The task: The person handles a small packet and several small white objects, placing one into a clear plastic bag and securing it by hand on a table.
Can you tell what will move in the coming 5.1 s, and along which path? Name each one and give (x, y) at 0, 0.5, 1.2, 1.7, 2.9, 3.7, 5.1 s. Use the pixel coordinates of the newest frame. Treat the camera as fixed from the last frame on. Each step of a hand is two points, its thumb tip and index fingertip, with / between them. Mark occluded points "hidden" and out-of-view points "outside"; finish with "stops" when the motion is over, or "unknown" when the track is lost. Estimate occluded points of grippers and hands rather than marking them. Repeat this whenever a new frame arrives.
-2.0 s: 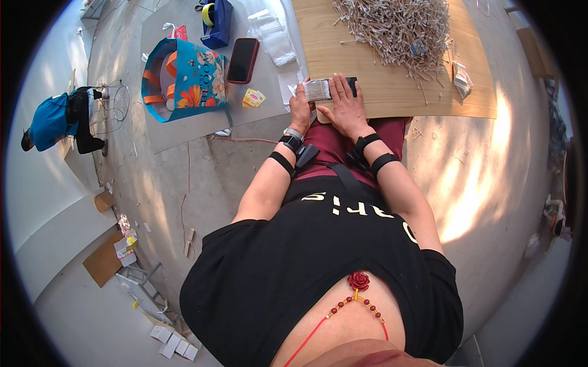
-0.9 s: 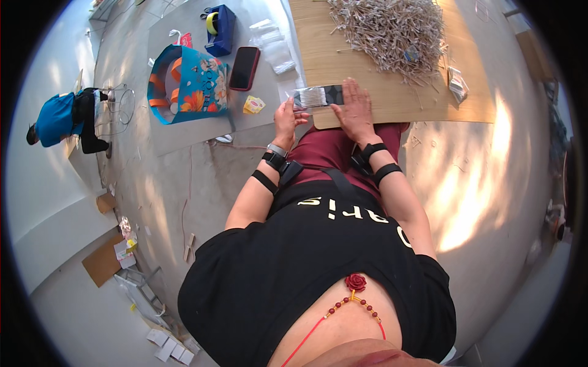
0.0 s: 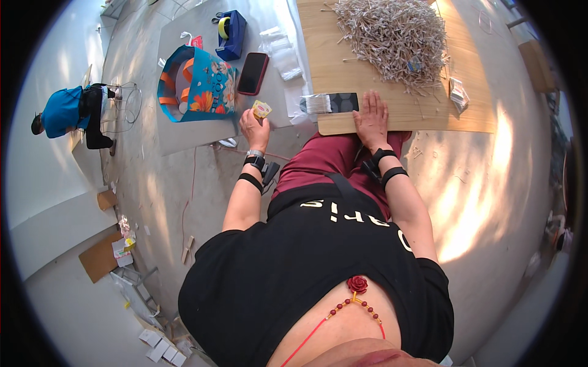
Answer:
left hand: (264, 119)/(253, 109) (271, 125)/(259, 111) (279, 122)/(271, 110) (284, 125)/(277, 114) (284, 111)/(283, 103) (280, 110)/(278, 103) (262, 115)/(252, 110)

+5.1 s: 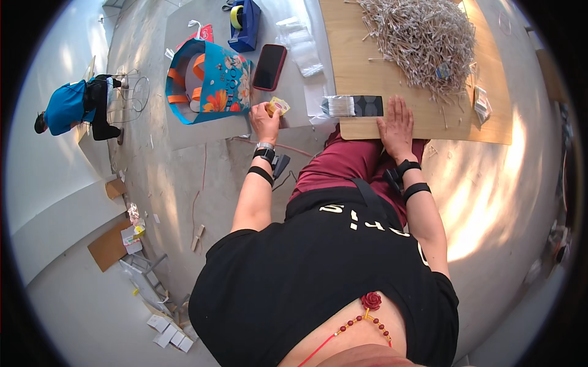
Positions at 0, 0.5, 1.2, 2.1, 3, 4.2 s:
small yellow label packet: (277, 106) (277, 106) (277, 106) (349, 115) (360, 103) (354, 106)
left hand: (279, 111)/(268, 105) (278, 111)/(269, 104) (269, 107)/(268, 106) (341, 108)/(340, 106) (357, 129)/(341, 96) unknown

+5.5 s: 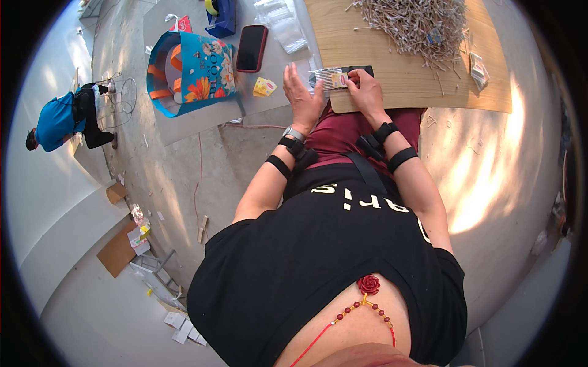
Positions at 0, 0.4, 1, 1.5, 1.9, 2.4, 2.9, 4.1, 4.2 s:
small yellow label packet: (338, 80) (337, 80) (334, 81) (334, 80) (334, 80) (334, 80) (334, 80) (327, 83) (326, 83)
single cotton swab: (441, 86) (441, 86) (441, 86) (441, 86) (439, 83) (394, 83) (351, 79) (466, 45) (468, 44)
left hand: (323, 83)/(294, 65) (315, 80)/(304, 75) (314, 78)/(311, 78) (314, 78)/(310, 77) (314, 78)/(310, 79) (314, 78)/(308, 80) (315, 79)/(311, 80) (304, 81)/(302, 83) (303, 82)/(302, 83)
right hand: (346, 80)/(350, 75) (347, 82)/(349, 74) (344, 85)/(345, 76) (355, 84)/(356, 77) (441, 90)/(447, 89) (396, 84)/(396, 81) (364, 85)/(365, 83) (467, 57)/(469, 56) (468, 55)/(470, 53)

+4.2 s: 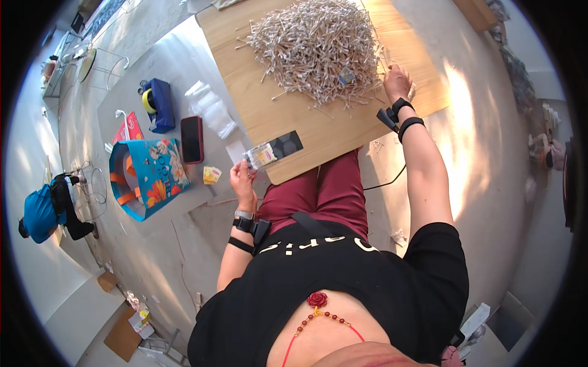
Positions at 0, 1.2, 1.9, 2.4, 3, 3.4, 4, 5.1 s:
thin swab stick: hidden (285, 140) (278, 148) (279, 150) (278, 151) (277, 152) (278, 149) hidden
left hand: (243, 161)/(243, 161) (240, 160)/(243, 160) (246, 159)/(256, 152) (247, 158)/(256, 152) (247, 158)/(256, 152) (244, 157)/(255, 150) (243, 161)/(253, 154) (246, 158)/(255, 146)
right hand: (389, 73)/(391, 70) (297, 129)/(295, 125) (287, 146)/(287, 144) (288, 148)/(287, 147) (287, 148)/(286, 146) (286, 150)/(285, 148) (287, 148)/(286, 147) (278, 142)/(275, 141)

